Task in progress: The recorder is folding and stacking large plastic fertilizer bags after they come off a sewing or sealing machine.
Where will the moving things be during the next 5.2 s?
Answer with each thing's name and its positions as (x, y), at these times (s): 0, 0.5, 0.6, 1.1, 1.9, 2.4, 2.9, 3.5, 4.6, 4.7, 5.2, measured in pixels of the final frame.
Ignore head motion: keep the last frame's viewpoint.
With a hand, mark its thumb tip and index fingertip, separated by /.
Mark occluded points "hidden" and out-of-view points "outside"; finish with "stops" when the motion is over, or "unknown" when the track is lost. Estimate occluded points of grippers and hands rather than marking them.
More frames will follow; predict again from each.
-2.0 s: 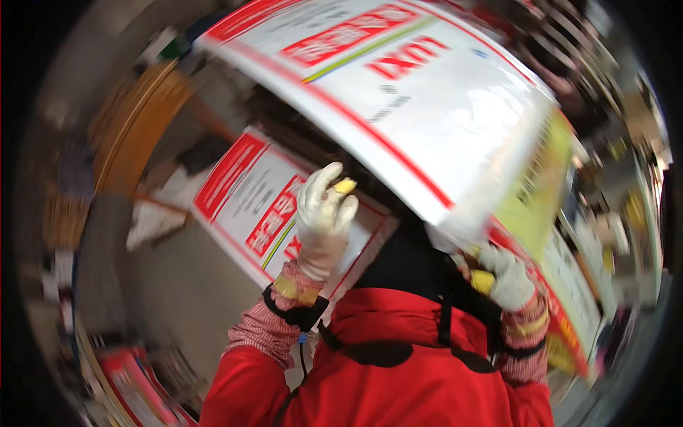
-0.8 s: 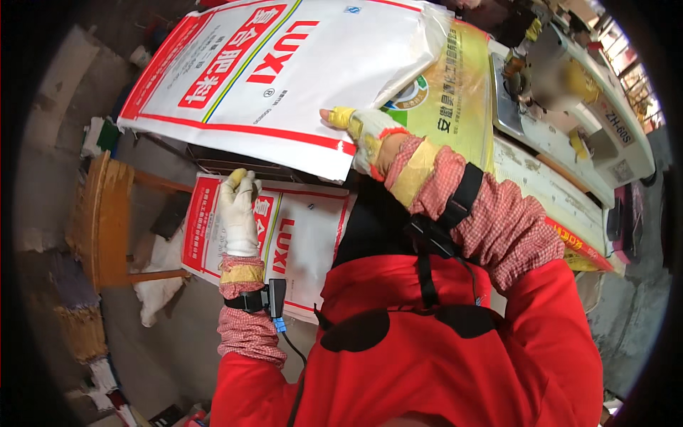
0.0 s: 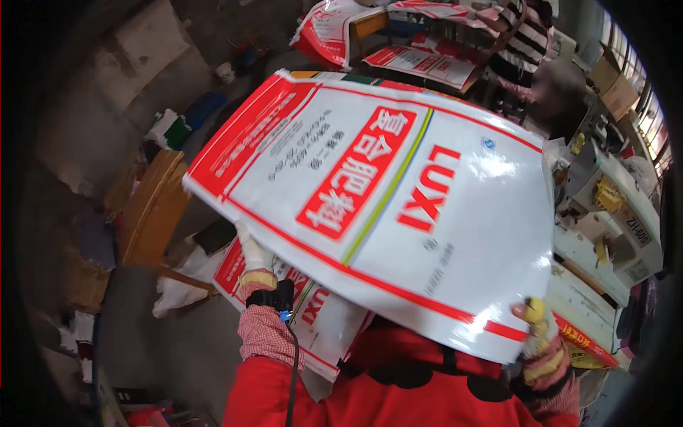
stack of red and white fertilizer bags: (379, 203) (376, 190) (378, 188) (413, 194) (424, 110) (363, 133) (358, 127) (388, 152) (401, 152) (396, 147) (408, 164)
left hand: (236, 225)/(255, 213) (259, 234)/(264, 228) (266, 238)/(272, 230) (302, 177)/(303, 161) (335, 31)/(341, 30) (274, 190)/(283, 195) (249, 177)/(263, 179) (237, 162)/(249, 166) (323, 205)/(333, 203) (314, 200)/(324, 199) (384, 225)/(381, 206)
right hand: (511, 314)/(510, 294) (536, 307)/(533, 300) (529, 314)/(526, 305) (568, 259)/(547, 240) (595, 55)/(579, 35) (540, 120)/(537, 125) (517, 260)/(547, 235) (497, 284)/(511, 280) (494, 218)/(492, 222) (486, 216)/(483, 222) (532, 270)/(526, 265)

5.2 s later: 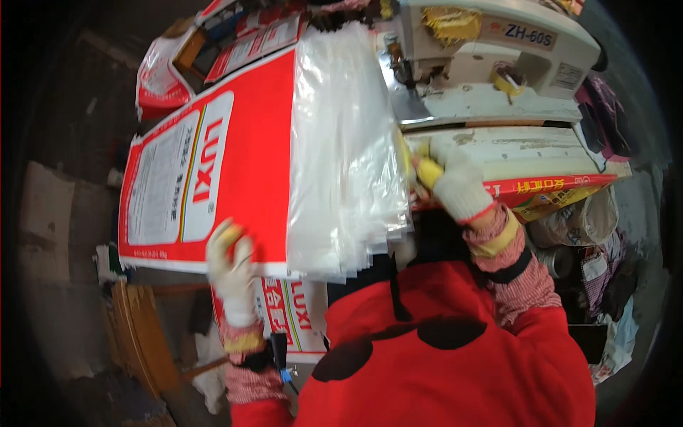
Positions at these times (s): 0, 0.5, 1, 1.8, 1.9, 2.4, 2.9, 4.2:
red and white LUXI bag with liner: (235, 160) (236, 170) (222, 177) (211, 175) (211, 168) (234, 184) (216, 181) (291, 196)
left hand: (245, 242)/(233, 229) (286, 213)/(289, 211) (285, 209)/(277, 208) (276, 312)/(278, 310) (269, 303)/(272, 300) (274, 96)/(276, 93) (243, 16)/(245, 13) (326, 9)/(320, 4)
right hand: (421, 168)/(412, 167) (328, 173)/(324, 179) (279, 202)/(293, 198) (272, 83)/(274, 85) (289, 59)/(280, 66) (227, 135)/(227, 133) (267, 242)/(256, 237) (318, 188)/(319, 179)

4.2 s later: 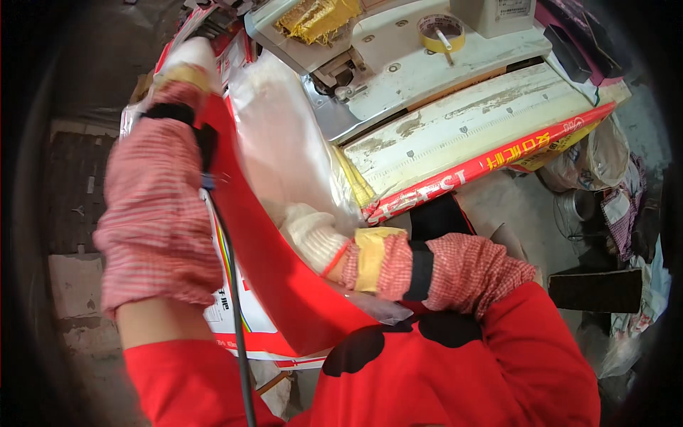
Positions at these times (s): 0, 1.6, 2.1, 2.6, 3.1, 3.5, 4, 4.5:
red and white LUXI bag with liner: (261, 240) (277, 202) (286, 235) (272, 174) (268, 193) (267, 199) (240, 153) (238, 157)
left hand: (218, 56)/(212, 52) (241, 49)/(240, 43) (410, 189)/(405, 164) (250, 309)/(216, 276) (379, 342)/(375, 329) (362, 318)/(371, 302) (253, 288)/(245, 281) (356, 273)/(358, 269)
right hand: (271, 235)/(273, 223) (337, 135)/(341, 129) (339, 118)/(333, 113) (330, 133)/(333, 135) (340, 243)/(341, 236) (344, 175)/(336, 149) (334, 154)/(338, 148) (355, 129)/(364, 121)

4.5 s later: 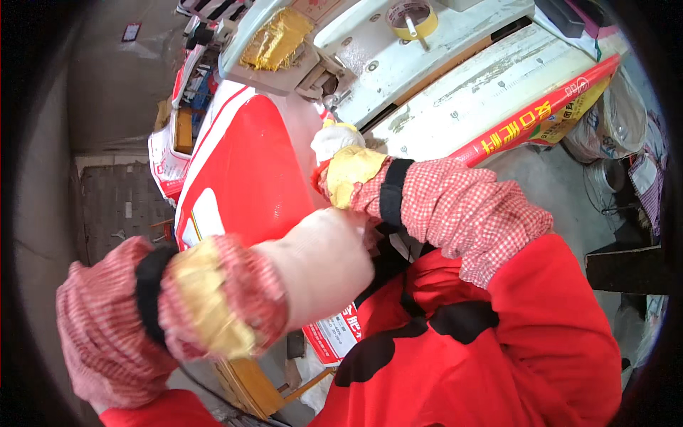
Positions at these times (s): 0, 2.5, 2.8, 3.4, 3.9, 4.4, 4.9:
red and white LUXI bag with liner: (245, 176) (212, 222) (245, 247) (284, 291) (294, 299) (337, 341) (358, 320)
left hand: (346, 272)/(349, 268) (193, 309)/(186, 299) (227, 328)/(241, 308) (324, 364)/(329, 355) (327, 357)/(339, 349) (419, 367)/(426, 365) (410, 349)/(413, 348)
right hand: (361, 129)/(367, 121) (226, 318)/(225, 308) (295, 330)/(293, 325) (331, 225)/(328, 228) (327, 174)/(313, 164) (344, 277)/(351, 274) (359, 275)/(345, 272)

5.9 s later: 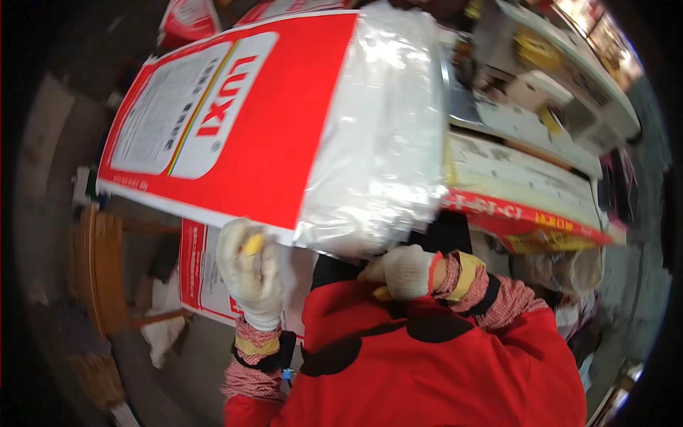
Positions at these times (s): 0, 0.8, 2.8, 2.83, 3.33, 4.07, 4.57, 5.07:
red and white LUXI bag with liner: (240, 112) (251, 112) (235, 115) (235, 113) (228, 115) (233, 158) (234, 118) (261, 164)
left hand: (269, 244)/(254, 225) (335, 181)/(329, 182) (205, 79)/(207, 91) (209, 85)/(209, 95) (266, 240)/(268, 233) (362, 59)/(362, 61) outside outside
right hand: (378, 295)/(363, 280) (359, 134)/(368, 157) (370, 138)/(378, 138) (358, 127)/(366, 124) (312, 82)/(310, 79) (288, 102)/(284, 89) (236, 184)/(224, 168) (431, 178)/(418, 171)

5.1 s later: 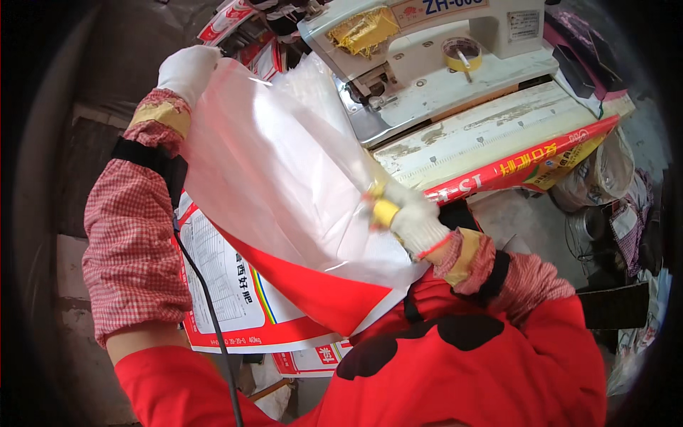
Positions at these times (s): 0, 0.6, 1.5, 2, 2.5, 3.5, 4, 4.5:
red and white LUXI bag with liner: (272, 251) (282, 241) (328, 244) (321, 243) (308, 226) (305, 227) (319, 195) (306, 208)
left hand: (213, 59)/(212, 60) (247, 65)/(243, 66) (347, 90)/(349, 87) (340, 101)/(340, 97) (297, 64)/(298, 59) (423, 220)/(424, 175) (413, 109)/(400, 105) (391, 179)/(379, 182)
right hand: (371, 206)/(366, 203) (349, 204)/(348, 199) (446, 217)/(440, 208) (446, 229)/(434, 211) (384, 159)/(392, 159) (373, 134)/(367, 130) (378, 125)/(375, 122) (378, 140)/(371, 132)

